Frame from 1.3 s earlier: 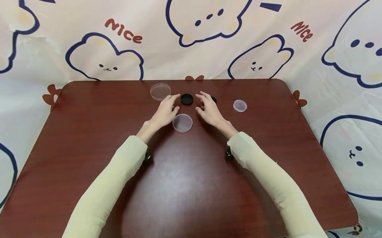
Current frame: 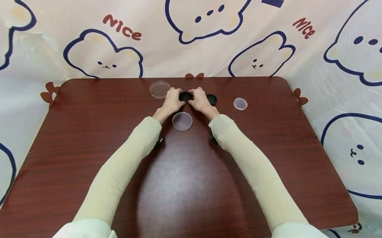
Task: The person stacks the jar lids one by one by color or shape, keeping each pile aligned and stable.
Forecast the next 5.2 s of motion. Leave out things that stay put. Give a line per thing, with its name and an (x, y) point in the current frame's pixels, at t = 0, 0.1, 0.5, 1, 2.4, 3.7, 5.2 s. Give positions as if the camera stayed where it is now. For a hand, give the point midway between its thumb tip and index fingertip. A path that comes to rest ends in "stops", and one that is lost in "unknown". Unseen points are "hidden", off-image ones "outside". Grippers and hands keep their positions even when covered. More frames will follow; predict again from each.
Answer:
black jar lid: (186, 97) (186, 97) (186, 98) (186, 98) (189, 108) (191, 134) (181, 144)
left hand: (181, 97) (181, 97) (181, 98) (181, 98) (184, 109) (186, 135) (175, 145)
right hand: (184, 95) (185, 96) (185, 96) (185, 97) (188, 108) (190, 135) (180, 144)

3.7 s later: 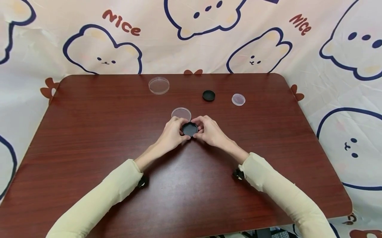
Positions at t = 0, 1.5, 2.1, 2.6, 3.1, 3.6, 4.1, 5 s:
black jar lid: (190, 130) (180, 139) stops
left hand: (185, 130) (174, 140) (173, 139) (174, 139) (176, 124) (188, 108) (202, 95) (205, 95)
right hand: (189, 130) (179, 138) (179, 138) (180, 137) (187, 129) (199, 111) (208, 100) (209, 95)

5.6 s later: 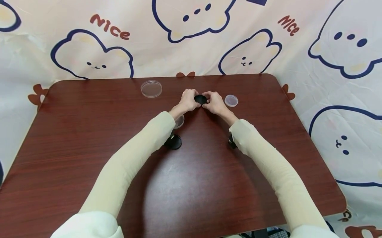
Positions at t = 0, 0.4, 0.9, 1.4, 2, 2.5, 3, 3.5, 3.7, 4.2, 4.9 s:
black jar lid: (201, 100) (198, 101) (195, 103) (192, 104) (185, 118) (175, 132) (173, 140) stops
left hand: (196, 99) (194, 101) (191, 102) (187, 103) (179, 118) (169, 133) (166, 142) (167, 141) (167, 141) (167, 140) (154, 125)
right hand: (199, 100) (197, 101) (195, 102) (192, 104) (183, 117) (175, 132) (172, 141) (173, 140) (173, 140) (173, 139) (180, 116)

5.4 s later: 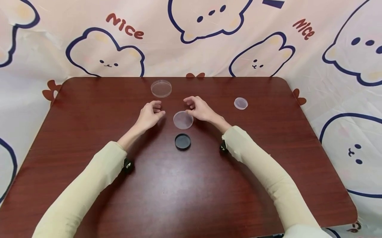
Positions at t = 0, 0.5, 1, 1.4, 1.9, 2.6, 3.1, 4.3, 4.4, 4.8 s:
large clear lid: (161, 89) (161, 89) (161, 89) (161, 89) (162, 91) (166, 94) (168, 98) (179, 108) (181, 110) (187, 116)
left hand: (158, 107) (152, 94) (151, 90) (152, 89) (155, 92) (158, 94) (161, 98) (171, 109) (173, 111) (181, 115)
right hand: (181, 106) (174, 95) (167, 89) (164, 88) (164, 91) (167, 93) (169, 97) (180, 108) (182, 110) (189, 114)

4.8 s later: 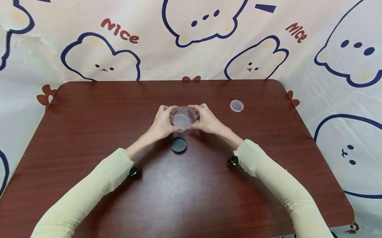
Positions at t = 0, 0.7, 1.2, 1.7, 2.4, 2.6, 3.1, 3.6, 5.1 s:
large clear lid: (183, 118) (199, 125) (209, 132) (215, 136) (216, 137) (216, 138) (216, 137) (214, 140) (214, 140)
left hand: (176, 118) (192, 125) (200, 132) (206, 135) (207, 138) (207, 137) (206, 135) (199, 125) (170, 122)
right hand: (184, 117) (200, 124) (210, 132) (216, 135) (217, 137) (217, 137) (216, 136) (208, 128) (177, 121)

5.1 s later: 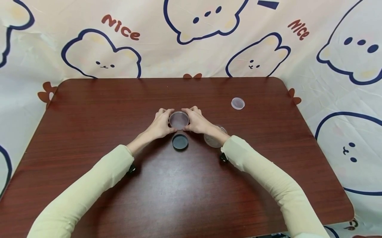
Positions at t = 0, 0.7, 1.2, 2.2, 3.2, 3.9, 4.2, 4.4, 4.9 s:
medium frosted translucent lid: (179, 120) (179, 120) (180, 120) (189, 121) (209, 129) (216, 134) stops
left hand: (171, 120) (172, 121) (172, 120) (182, 121) (202, 130) (210, 134) stops
right hand: (178, 119) (178, 120) (179, 119) (188, 120) (210, 129) (217, 134) stops

